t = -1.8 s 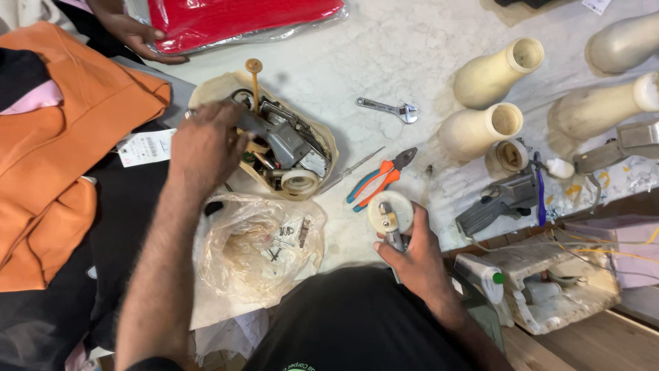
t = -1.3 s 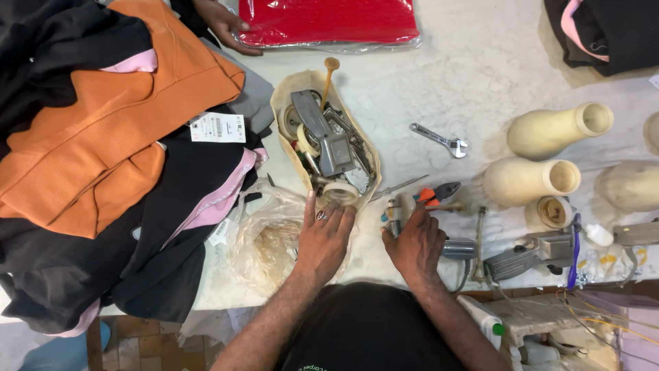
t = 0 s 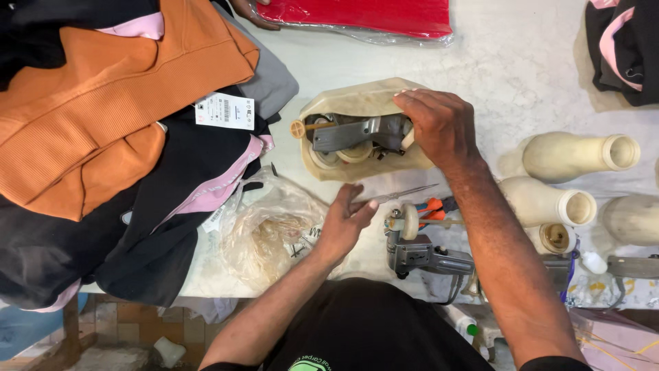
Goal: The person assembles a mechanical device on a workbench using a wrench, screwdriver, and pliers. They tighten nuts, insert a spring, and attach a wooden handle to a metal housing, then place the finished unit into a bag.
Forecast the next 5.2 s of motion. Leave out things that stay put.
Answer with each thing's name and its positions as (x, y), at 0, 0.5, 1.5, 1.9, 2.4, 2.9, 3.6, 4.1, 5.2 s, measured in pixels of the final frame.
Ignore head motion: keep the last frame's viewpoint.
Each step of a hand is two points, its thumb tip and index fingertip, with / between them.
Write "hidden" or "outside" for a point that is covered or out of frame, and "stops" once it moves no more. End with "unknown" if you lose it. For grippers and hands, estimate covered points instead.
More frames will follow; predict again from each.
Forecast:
beige plastic parts tub: (369, 130) (375, 159) (381, 137) (384, 139) (381, 137) (381, 137) (378, 131) (383, 132) (384, 136)
spare gray spray gun housing: (366, 134) (366, 134) (408, 150) (397, 189) (400, 186) (398, 183) (466, 159) (398, 162) (380, 193)
tan suction tube with flared end: (312, 127) (312, 127) (335, 185) (381, 193) (378, 188) (375, 183) (468, 142) (363, 179) (354, 182)
left hand: (368, 202)/(358, 181) (330, 202)/(309, 142) (311, 181)/(305, 129) (317, 180)/(309, 129) (330, 164)/(306, 120) (324, 166)/(304, 122) (325, 175)/(308, 122) (327, 178)/(312, 124) (332, 195)/(314, 130)
right hand: (410, 102)/(398, 97) (427, 139)/(419, 136) (353, 175)/(336, 164) (381, 198)/(376, 192) (374, 201)/(369, 187) (375, 191)/(368, 188) (446, 151)/(454, 140) (368, 175)/(353, 153) (381, 197)/(376, 159)

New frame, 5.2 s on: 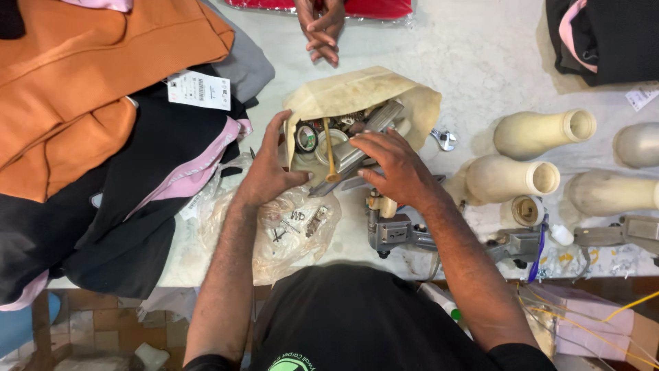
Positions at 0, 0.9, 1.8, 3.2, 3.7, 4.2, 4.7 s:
beige plastic parts tub: (358, 117) (356, 119) (355, 130) (357, 137) (359, 136) (364, 127) (363, 127)
spare gray spray gun housing: (350, 159) (342, 183) stops
left hand: (310, 177)/(289, 113) (296, 117)/(286, 105) (292, 120)/(288, 115) (290, 112)/(288, 105) (298, 110)/(292, 101) (306, 105)/(297, 94) (308, 105)/(297, 95)
right hand: (357, 177)/(351, 139) (355, 120)/(354, 90) (349, 161)/(356, 131) (354, 179)/(347, 154) (353, 140)/(344, 128) (319, 89)/(319, 76) (351, 127)/(350, 118)

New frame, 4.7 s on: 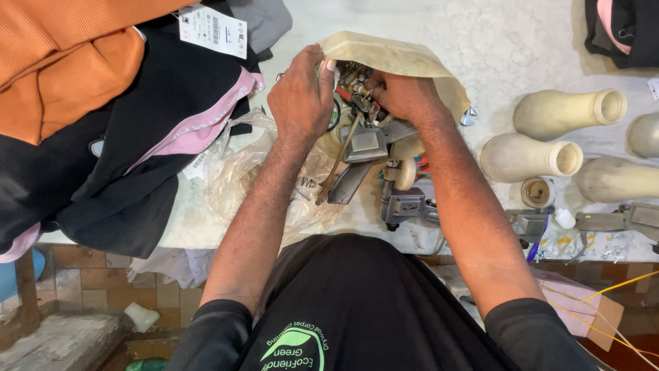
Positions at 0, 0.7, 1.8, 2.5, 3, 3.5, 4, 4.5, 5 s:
beige plastic parts tub: (386, 91) (390, 88) (394, 83) (383, 69) stops
gray spray gun with white cap: (406, 204) (406, 204) (406, 204) (406, 204) (406, 204) (411, 207) (410, 206) (416, 210) (419, 212)
small black hex key: hidden hidden (401, 83) (451, 151) (383, 236) (353, 186) (373, 171) (377, 180) (384, 184)
left hand: (331, 60)/(318, 48) (334, 52)/(321, 41) (337, 34)/(322, 38) outside (381, 245)/(383, 239) (349, 192)/(352, 181) (370, 174)/(371, 169) (373, 184)/(376, 178) (372, 192)/(382, 184)
right hand: (369, 91)/(369, 81) (350, 62)/(336, 48) (403, 84)/(405, 77) (451, 162)/(439, 159) (383, 246)/(390, 243) (361, 206)/(418, 167) (379, 201)/(416, 160) (387, 206)/(424, 165) (389, 209)/(423, 165)

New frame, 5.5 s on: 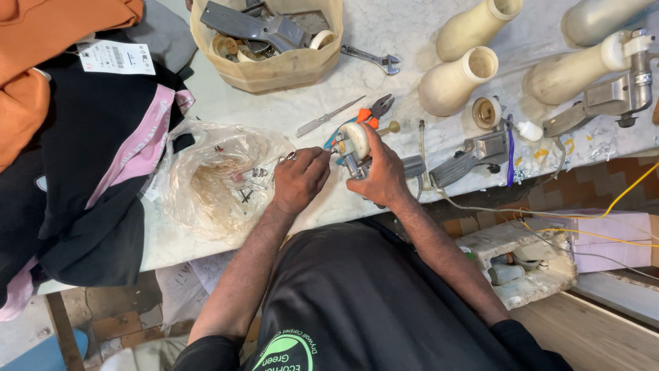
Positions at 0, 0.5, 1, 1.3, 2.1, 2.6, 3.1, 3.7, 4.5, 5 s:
gray spray gun with white cap: (374, 167) (374, 169) (377, 166) (375, 170) (367, 177) (368, 177) (368, 176) (369, 177) (370, 182) (370, 186)
small black hex key: (332, 151) (332, 155) (341, 151) (334, 157) (324, 181) (321, 176) (320, 177) (321, 171) (328, 166) (312, 173)
left hand: (326, 163)/(326, 154) (331, 160)/(328, 157) (338, 158)/(330, 156) (325, 156)/(327, 160) (315, 190)/(320, 178) (324, 207)/(330, 184) (320, 194)/(323, 192) (318, 177)/(314, 171) (328, 165)/(324, 167) (319, 162)/(321, 162)
right hand: (351, 179)/(362, 122) (351, 181)/(363, 126) (352, 179)/(374, 123) (342, 180)/(367, 133) (343, 189)/(352, 148) (343, 188)/(351, 148) (340, 190)/(351, 149) (341, 189)/(350, 146) (342, 194)/(350, 153) (342, 201)/(352, 163)

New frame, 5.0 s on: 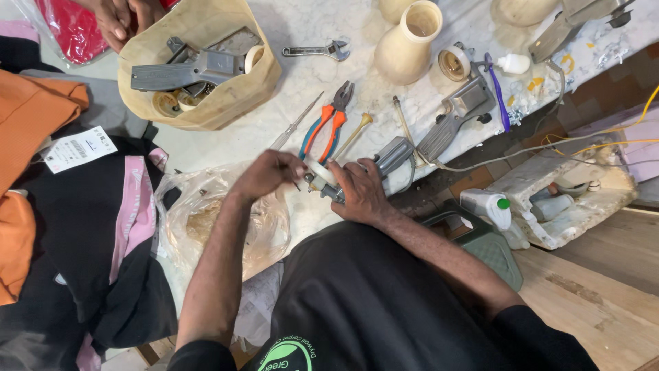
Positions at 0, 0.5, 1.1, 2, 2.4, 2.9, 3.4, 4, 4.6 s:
gray spray gun with white cap: (356, 177) (364, 182) (354, 187) (357, 191) (355, 193) (356, 194) (356, 195) (355, 190) (357, 182)
orange and blue pliers: (332, 116) (328, 116) (240, 229) (269, 205) (267, 204) (266, 196) (265, 194) (237, 187) (259, 213)
small metal nozzle fitting: (309, 178) (318, 192) (308, 204) (306, 211) (306, 212) (304, 210) (304, 210) (304, 205) (305, 196)
left hand: (302, 168)/(304, 167) (322, 145)/(312, 122) (202, 263)/(233, 230) (230, 225)/(252, 197) (226, 227)/(239, 185) (216, 230)/(237, 189) (222, 227)/(237, 190) (208, 212)/(213, 183) (268, 247)/(258, 225)
right hand: (336, 199)/(330, 161) (340, 205)/(341, 180) (337, 214)/(329, 190) (335, 216)/(325, 196) (333, 221)/(325, 198) (328, 225)/(329, 201) (332, 208)/(332, 204) (329, 205)/(330, 197) (337, 209)/(331, 187)

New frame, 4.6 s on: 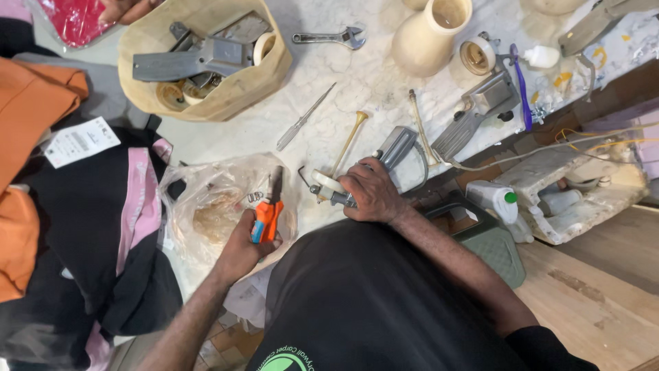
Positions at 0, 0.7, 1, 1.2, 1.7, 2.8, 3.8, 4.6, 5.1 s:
gray spray gun with white cap: (369, 177) (367, 179) (367, 178) (366, 175) (368, 177) (366, 174) (368, 163) (361, 159) (369, 157)
orange and blue pliers: (269, 209) (264, 188) (270, 190) (272, 192) (271, 191) (246, 183) (248, 151) stops
small metal nozzle fitting: (314, 190) (313, 192) (314, 192) (314, 190) (312, 189) (296, 164) (302, 142) stops
coil spring with piston: hidden hidden hidden hidden hidden (315, 183) (319, 160) (303, 152) (314, 154)
left hand: (276, 241)/(265, 217) (223, 206)/(246, 184) (234, 212)/(261, 190) (238, 210)/(269, 186) (242, 209)/(252, 184) (220, 213)/(230, 175) (288, 163)/(277, 146) (293, 155)/(296, 143) (308, 159)/(308, 141)
right hand: (347, 203)/(342, 182) (344, 203)/(340, 183) (340, 209)/(340, 186) (342, 207)/(340, 183) (337, 213)/(342, 184) (345, 199)/(342, 177) (347, 183)/(346, 156) (325, 172)/(328, 147) (326, 161)/(329, 152)

